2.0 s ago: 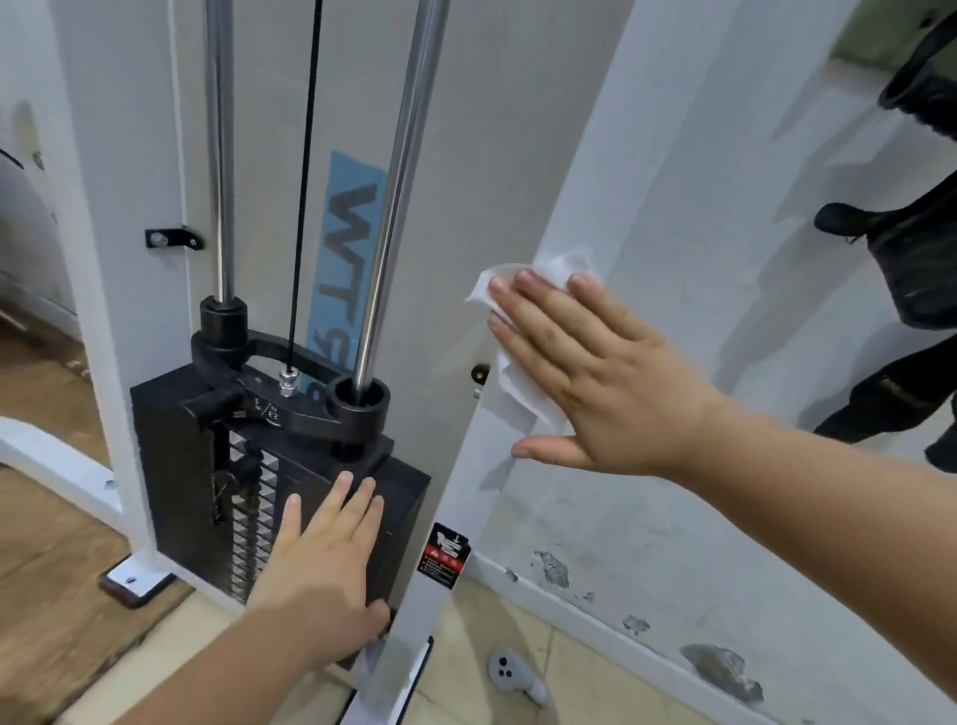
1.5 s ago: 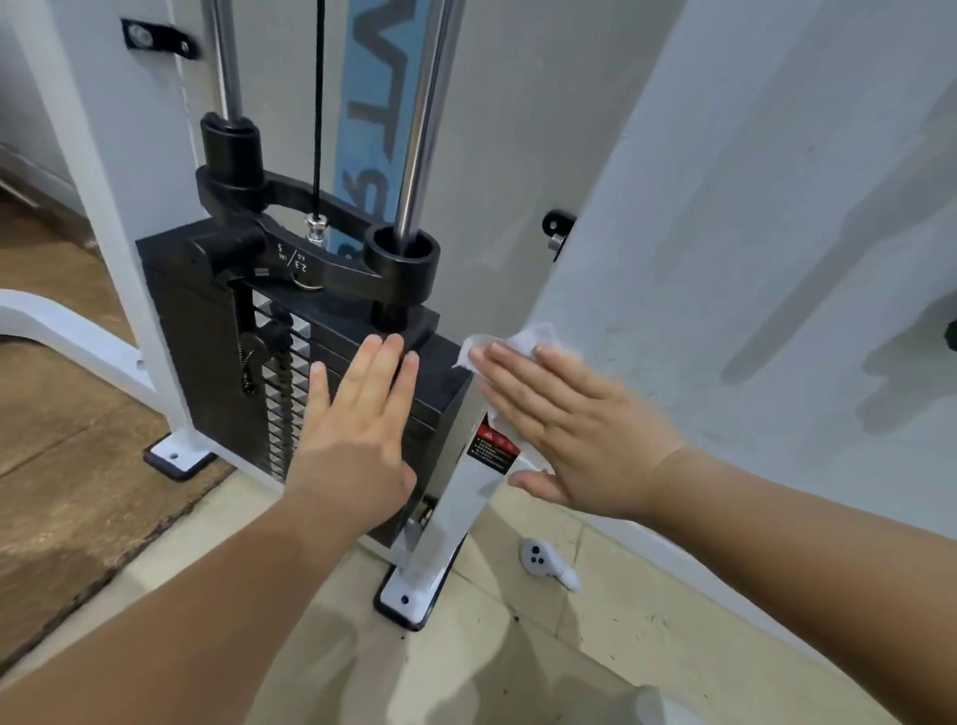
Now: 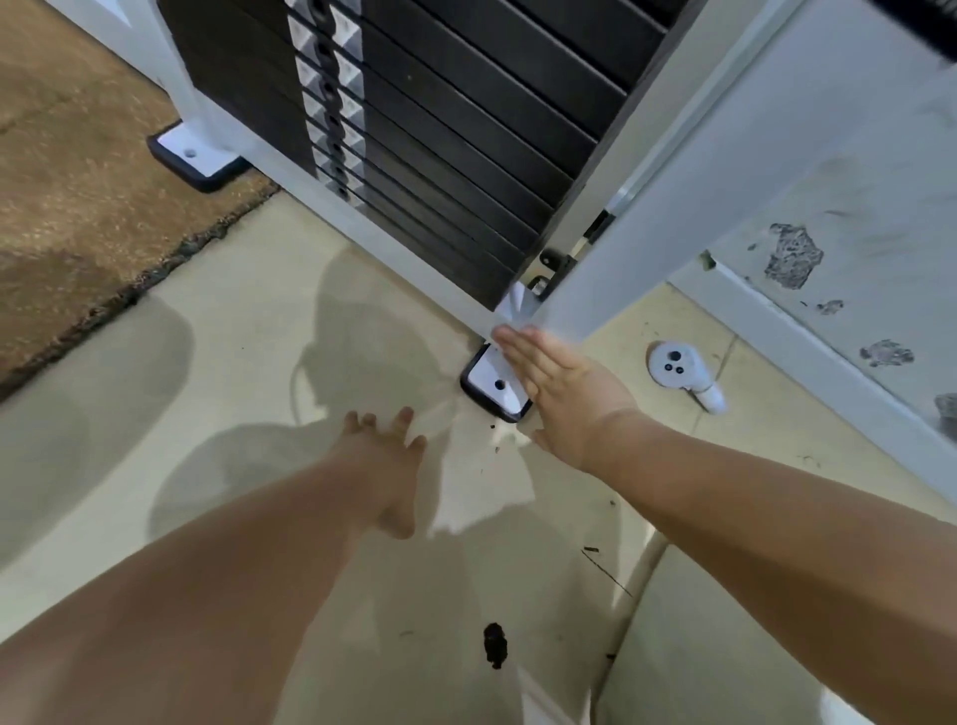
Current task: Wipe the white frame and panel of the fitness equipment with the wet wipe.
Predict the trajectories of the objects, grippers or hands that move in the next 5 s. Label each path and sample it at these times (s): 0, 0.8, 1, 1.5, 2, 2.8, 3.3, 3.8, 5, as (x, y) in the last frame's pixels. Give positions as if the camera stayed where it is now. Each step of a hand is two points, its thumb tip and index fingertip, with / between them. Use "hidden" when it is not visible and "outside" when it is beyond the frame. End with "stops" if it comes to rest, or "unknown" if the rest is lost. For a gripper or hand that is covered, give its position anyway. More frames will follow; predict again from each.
white wet wipe: (517, 311) (533, 306) (610, 208) hidden hidden hidden hidden hidden hidden
left hand: (399, 518)/(420, 427) (408, 468)/(436, 408) (484, 364)/(500, 296) unknown
right hand: (515, 418)/(503, 336) (610, 369)/(557, 309) (697, 325)/(633, 234) unknown

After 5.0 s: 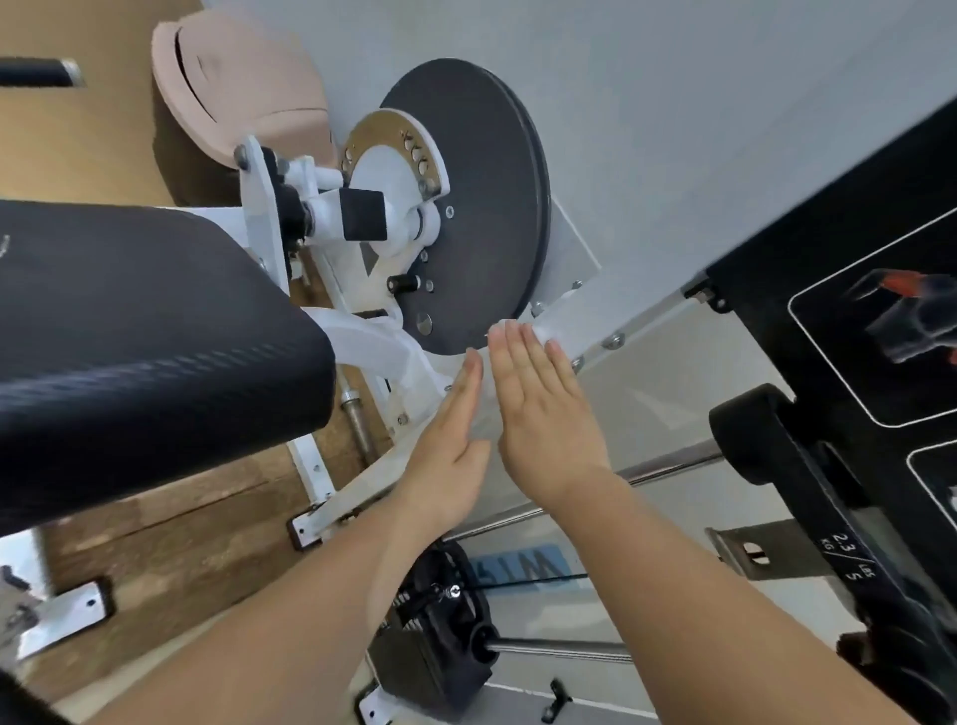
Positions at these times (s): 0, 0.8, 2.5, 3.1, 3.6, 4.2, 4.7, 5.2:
white wet wipe: (523, 333) (482, 363) hidden hidden (327, 498) (321, 503) (326, 506) (326, 495)
left hand: (474, 441)/(480, 353) (528, 446)/(502, 381) unknown
right hand: (519, 411)/(503, 325) (524, 440)/(531, 375) (371, 537)/(382, 488) (349, 534)/(353, 490) (331, 554)/(343, 493) (337, 570)/(346, 513) (344, 567)/(337, 505) (359, 555)/(345, 503)

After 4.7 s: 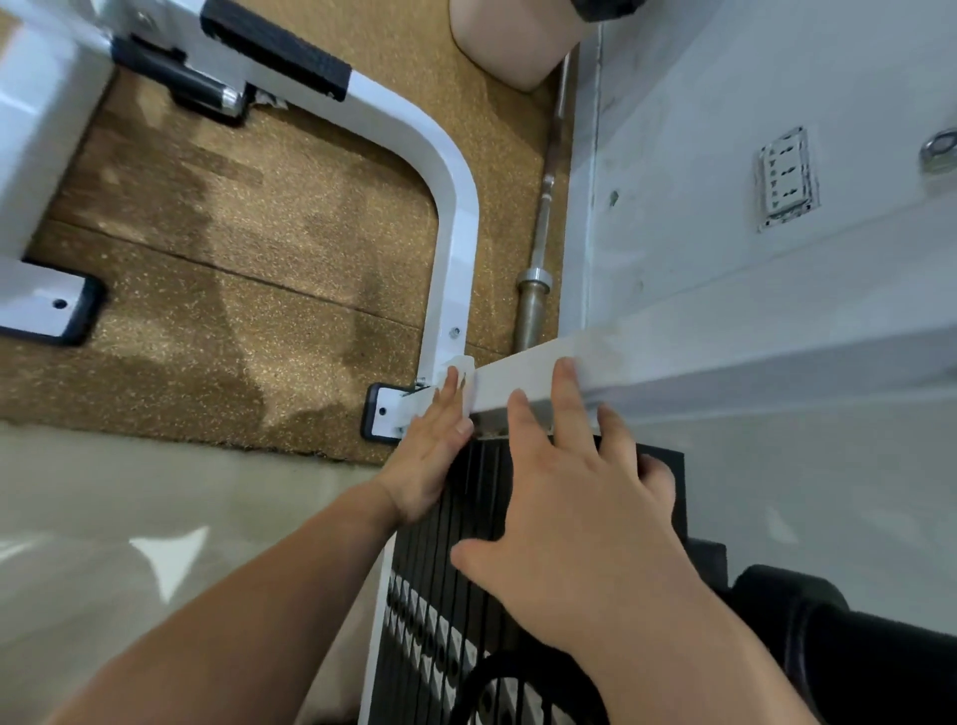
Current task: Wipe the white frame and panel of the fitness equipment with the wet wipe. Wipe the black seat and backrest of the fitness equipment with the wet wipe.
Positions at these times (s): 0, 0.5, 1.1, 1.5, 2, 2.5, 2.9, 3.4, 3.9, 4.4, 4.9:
white wet wipe: (458, 380) (459, 370) (410, 399) (434, 385) (421, 391) (632, 318) outside hidden hidden hidden hidden
left hand: (473, 416)/(467, 368) (472, 405)/(471, 365) (422, 408)/(411, 383) (446, 425)/(435, 376) (442, 417)/(438, 377) (652, 411)/(664, 332) unknown
right hand: (453, 522)/(513, 366) (501, 517)/(535, 372) (478, 494)/(505, 385) (482, 509)/(498, 384) (500, 497)/(505, 346) (908, 309)/(860, 166) unknown

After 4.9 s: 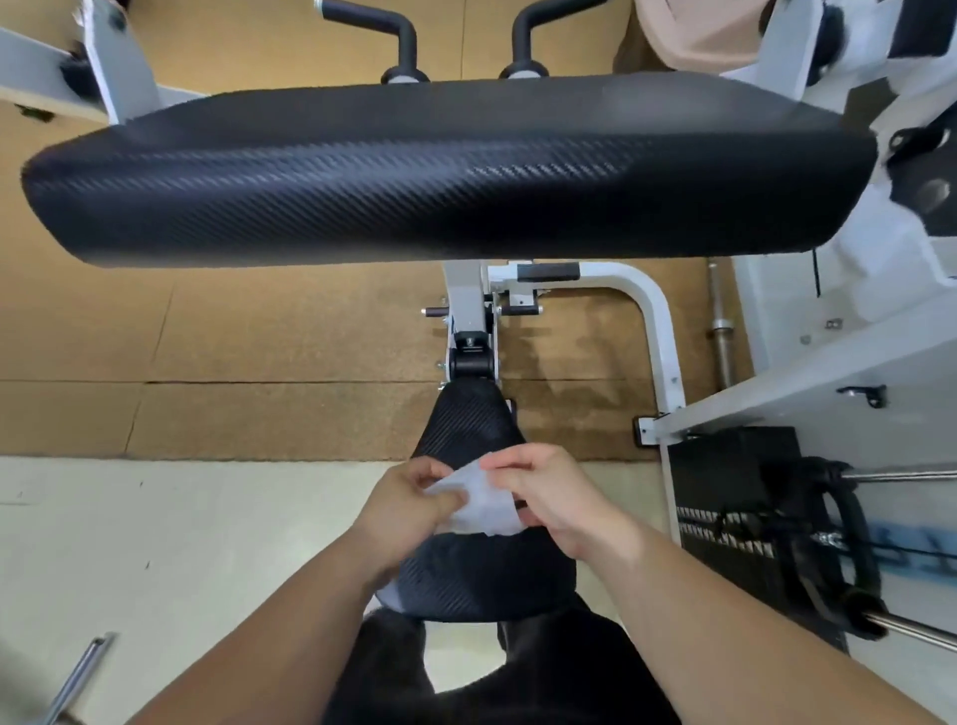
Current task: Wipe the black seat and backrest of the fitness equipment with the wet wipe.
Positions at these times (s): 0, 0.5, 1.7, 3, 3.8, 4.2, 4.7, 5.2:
white wet wipe: (478, 501) (433, 514) (480, 506) (516, 531) (528, 544) (461, 436) (482, 432) (460, 529)
left hand: (466, 496)/(462, 495) (386, 509)/(391, 485) (373, 478)/(385, 493) (375, 476)/(383, 492) (374, 475)/(383, 491) (371, 474)/(383, 489) stops
right hand: (491, 479)/(478, 467) (447, 500)/(469, 461) (444, 502)/(475, 461) (480, 537)/(511, 484) (497, 545)/(526, 494) (425, 443)/(447, 396) (457, 439)/(476, 389) (441, 564)/(436, 504)

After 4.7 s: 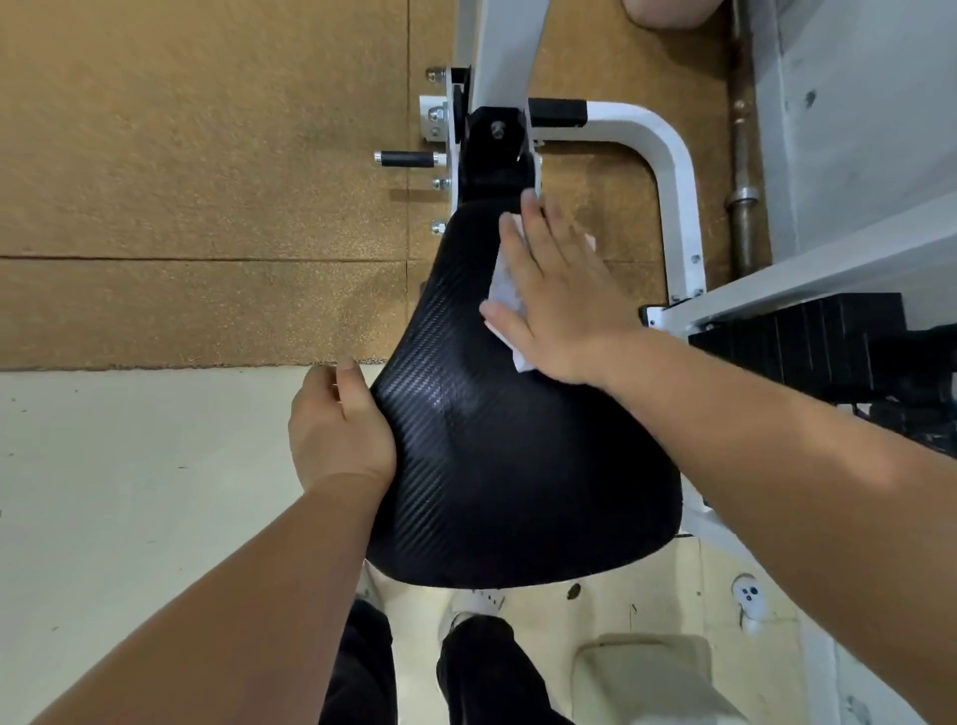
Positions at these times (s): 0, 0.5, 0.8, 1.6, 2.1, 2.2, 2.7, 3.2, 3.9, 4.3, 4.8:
white wet wipe: (526, 287) (503, 444) (499, 264) (403, 359) (405, 354) (372, 406) (381, 432) (457, 381) (518, 481) (601, 376) (580, 350)
left hand: (331, 360)/(358, 388) (329, 360)/(362, 376) (320, 357)/(359, 368) (366, 552)/(360, 497) (354, 554)/(357, 511) (340, 561)/(352, 520) (315, 559)/(342, 515) (338, 463)/(337, 424) (440, 393)/(426, 349) (450, 395)/(422, 355) (437, 392)/(422, 356)
right hand: (487, 297)/(514, 214) (474, 500)/(457, 405) (446, 270)/(499, 196) (350, 400)/(375, 350) (349, 372)/(397, 364) (343, 495)/(367, 452) (361, 516)/(367, 451) (412, 413)/(446, 326) (457, 542)/(486, 445) (577, 372)/(647, 324) (531, 368)/(576, 297)

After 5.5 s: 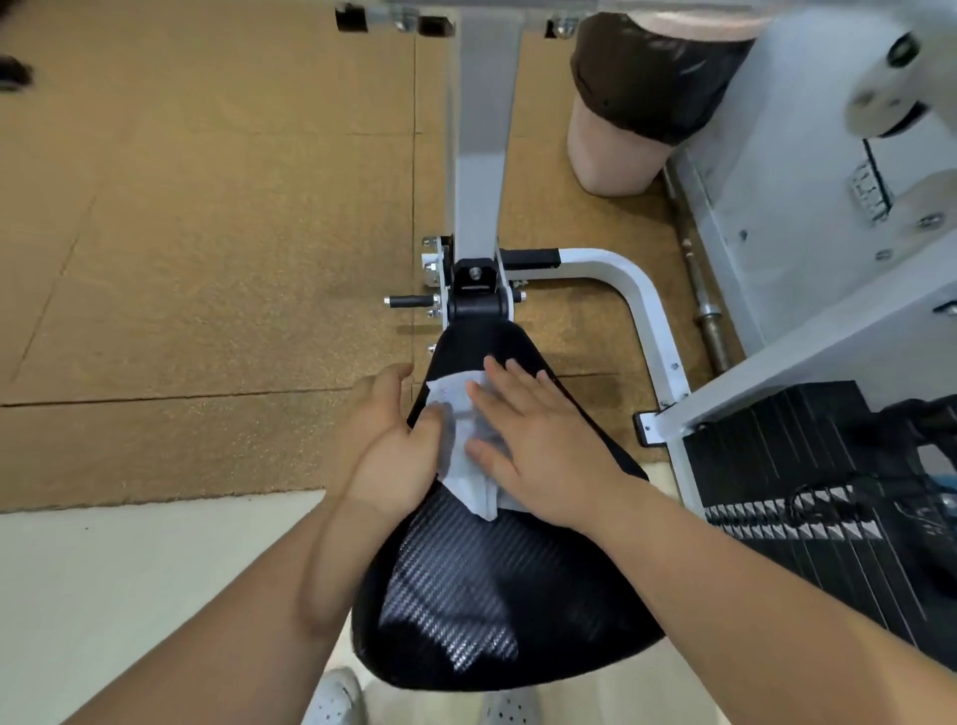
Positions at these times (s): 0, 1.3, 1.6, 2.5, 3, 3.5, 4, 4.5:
white wet wipe: (471, 441) (466, 190) (472, 194) (468, 183) (493, 234) (475, 225) (475, 226) (503, 100)
left hand: (433, 394)/(413, 360) (481, 293)/(442, 217) (479, 295)/(449, 220) (478, 293)/(437, 231) (471, 299)/(465, 315) (478, 296)/(470, 304) (467, 296)/(467, 312) (428, 274)/(423, 228)
right hand: (466, 442)/(465, 379) (486, 142)/(491, 120) (501, 174)/(495, 174) (492, 230)/(463, 162) (529, 264)/(480, 248) (516, 252)/(467, 234) (517, 249)/(470, 223) (522, 210)/(472, 102)

